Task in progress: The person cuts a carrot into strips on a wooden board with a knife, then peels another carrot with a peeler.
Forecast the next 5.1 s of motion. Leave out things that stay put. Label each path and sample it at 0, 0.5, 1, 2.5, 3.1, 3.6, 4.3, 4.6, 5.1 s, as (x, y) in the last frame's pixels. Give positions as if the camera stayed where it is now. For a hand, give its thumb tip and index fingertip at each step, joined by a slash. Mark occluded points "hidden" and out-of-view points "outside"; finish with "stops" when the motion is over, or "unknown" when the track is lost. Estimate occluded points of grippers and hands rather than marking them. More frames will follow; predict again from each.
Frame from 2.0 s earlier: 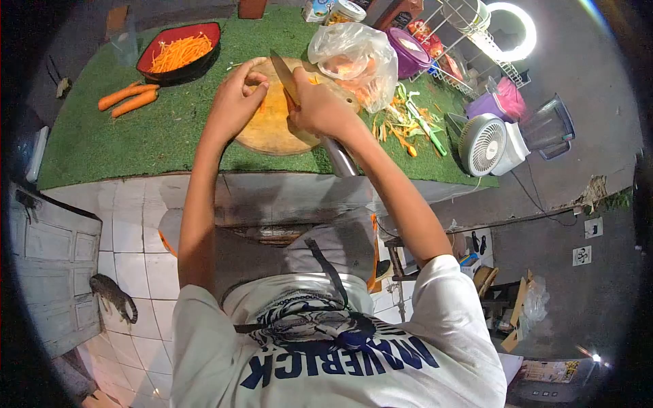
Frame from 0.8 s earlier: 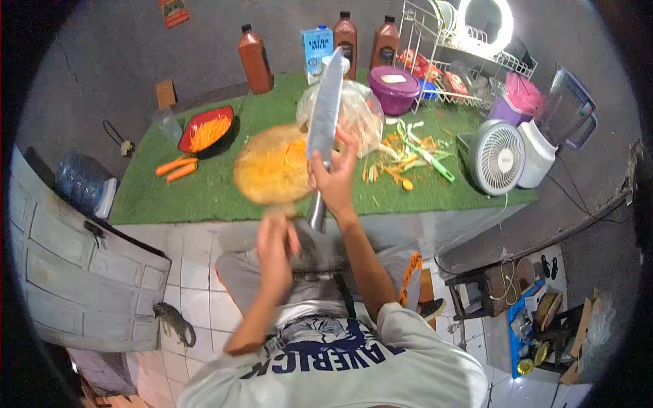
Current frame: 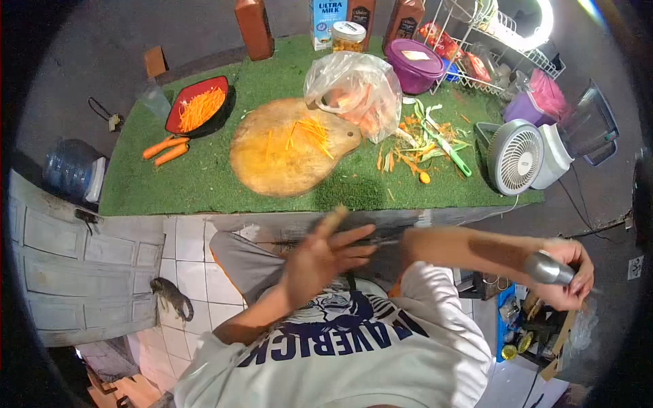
steel kitchen knife: (556, 272) (420, 196) (404, 191) (308, 142) (302, 144) (299, 143) (295, 134) (316, 121) (327, 125)
thin carrot slice: (269, 144) (269, 144) (279, 139) (284, 138) (289, 137) (289, 137) (286, 135) (300, 117) (311, 126)
left hand: (320, 220)/(350, 211) (269, 132)/(272, 107) (282, 143)/(283, 114) (286, 142)/(276, 115) (287, 143)/(278, 111) (288, 143)/(276, 110) (290, 142)/(278, 103) (285, 140)/(279, 106) (304, 108)/(295, 92)
right hand: (587, 296)/(579, 297) (416, 201)/(442, 182) (398, 197)/(421, 177) (304, 139)/(308, 118) (299, 141)/(301, 125) (294, 144)/(295, 125) (290, 135)/(292, 116) (311, 121)/(316, 97) (322, 130)/(330, 102)

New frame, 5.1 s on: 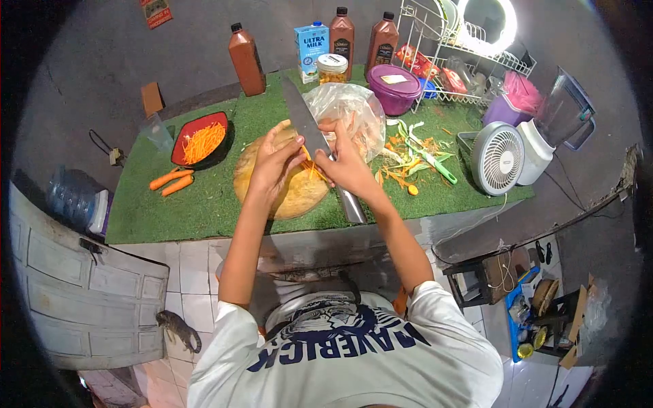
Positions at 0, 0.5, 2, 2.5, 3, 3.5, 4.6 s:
steel kitchen knife: (319, 150) (334, 152) (296, 167) (292, 169) (289, 169) (287, 169) (283, 170)
thin carrot slice: (305, 153) (290, 154) (283, 167) stops
left hand: (298, 137)/(290, 123) (288, 145)/(283, 131) (282, 173)/(274, 140) (280, 172)/(268, 143) (280, 172)/(268, 143) (279, 171)/(264, 143) (266, 169)/(244, 145)
right hand: (316, 154)/(320, 129) (331, 156)/(338, 133) (295, 165)/(294, 148) (291, 168)/(290, 153) (287, 170)/(286, 154) (285, 173)/(284, 155) (282, 177)/(280, 155)

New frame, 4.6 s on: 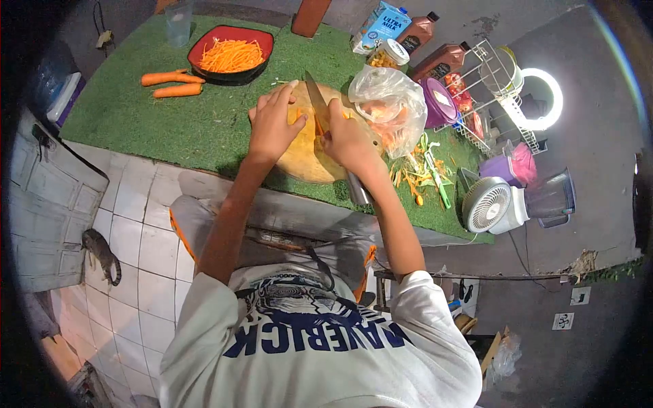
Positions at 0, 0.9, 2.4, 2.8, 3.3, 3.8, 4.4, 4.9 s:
steel kitchen knife: (329, 131) (326, 129) (328, 128) (357, 132) (378, 134) (382, 143) (389, 140) (372, 140)
thin carrot slice: (317, 124) (317, 124) (297, 117) (291, 114) (353, 126) (361, 126) (319, 127) (314, 124)
left hand: (303, 119)/(294, 83) (299, 116)/(291, 82) (301, 122)/(296, 92) (303, 110)/(302, 93) (351, 115)/(354, 118) (366, 118)/(363, 123) (355, 101)/(352, 102) (301, 124)/(307, 104)
right hand: (322, 136)/(333, 114) (320, 138)/(330, 117) (324, 128)/(331, 114) (356, 137)/(369, 117) (373, 139)/(385, 125) (380, 143)/(391, 129) (387, 142)/(399, 134) (368, 145)/(379, 129)

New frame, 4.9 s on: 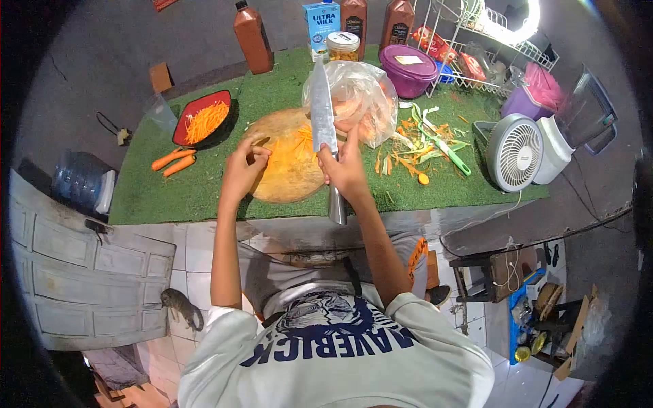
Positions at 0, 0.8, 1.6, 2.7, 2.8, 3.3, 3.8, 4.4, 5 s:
steel kitchen knife: (326, 142) (292, 159) (293, 159) (286, 156) (284, 155) (290, 152) (318, 140) (350, 144) (290, 158)
thin carrot slice: (265, 153) (273, 155) (273, 155) (265, 156) (264, 156) (266, 159) (297, 138) (279, 155) (269, 155)
left hand: (265, 156)/(264, 136) (276, 163)/(268, 138) (277, 161)/(267, 136) (274, 160)/(262, 134) (273, 160)/(259, 133) (273, 162)/(262, 133) (300, 123)/(291, 109) (284, 126)/(279, 119) (272, 158)/(260, 134)
right hand: (322, 148)/(332, 127) (288, 161)/(291, 146) (287, 158)/(291, 143) (278, 158)/(285, 140) (275, 158)/(283, 141) (286, 158)/(287, 140) (314, 146)/(320, 124) (345, 148)/(354, 126) (291, 160)/(289, 142)

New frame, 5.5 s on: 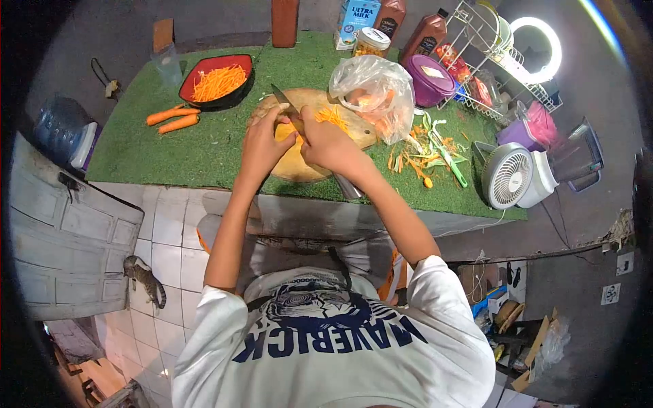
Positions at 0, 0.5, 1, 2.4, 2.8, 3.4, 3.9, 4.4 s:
steel kitchen knife: (308, 136) (304, 134) (303, 125) (367, 139) (358, 158) (332, 165) (310, 146) (309, 143)
thin carrot slice: (295, 131) (293, 129) (292, 127) hidden (283, 110) (280, 114) (272, 132) (281, 133)
left hand: (293, 134)/(285, 104) (292, 132)/(279, 106) (295, 132)/(277, 106) (293, 118)/(315, 90) (285, 118)/(287, 80) (283, 123)/(295, 91) (275, 139)/(278, 104) (279, 140)/(285, 104)
right hand: (306, 143)/(308, 123) (301, 140)/(300, 125) (300, 130)/(302, 112) (363, 146)/(372, 125) (355, 167)/(370, 147) (331, 173)/(341, 153) (310, 147)/(318, 125) (304, 145)/(315, 127)

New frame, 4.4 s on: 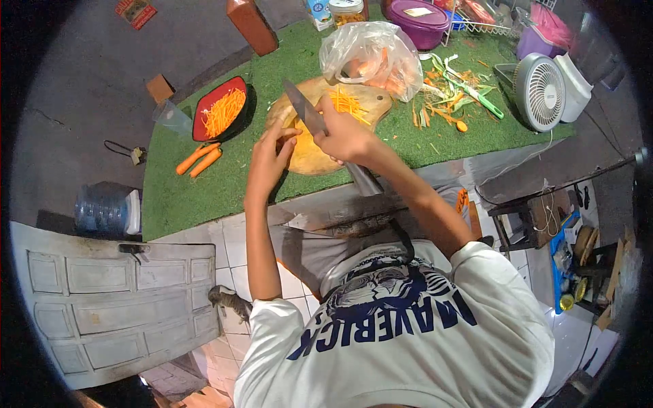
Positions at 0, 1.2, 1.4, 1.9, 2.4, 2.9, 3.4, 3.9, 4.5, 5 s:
steel kitchen knife: (323, 134) (320, 130) (320, 131) (317, 134) (314, 135) (312, 135) (311, 131) (341, 110) (403, 100) (401, 114)
thin carrot slice: (296, 134) (306, 129) (307, 128) (308, 127) (308, 131) (308, 131) (308, 131) (318, 98) (329, 103) hidden
left hand: (295, 142)/(284, 108) (307, 135)/(282, 100) (308, 134)/(284, 100) (304, 135)/(284, 103) (272, 130)/(252, 115) (280, 141)/(259, 116) (286, 144)/(271, 116) (290, 121)/(289, 108) (325, 97)/(319, 93) (316, 121)/(307, 100)
right hand: (319, 137)/(322, 116) (316, 135)/(321, 113) (316, 131)/(317, 111) (312, 136)/(313, 118) (312, 139)/(311, 118) (309, 143)/(309, 117) (306, 136)/(308, 115) (337, 116)/(343, 85) (398, 103)/(408, 83) (401, 123)/(406, 103)

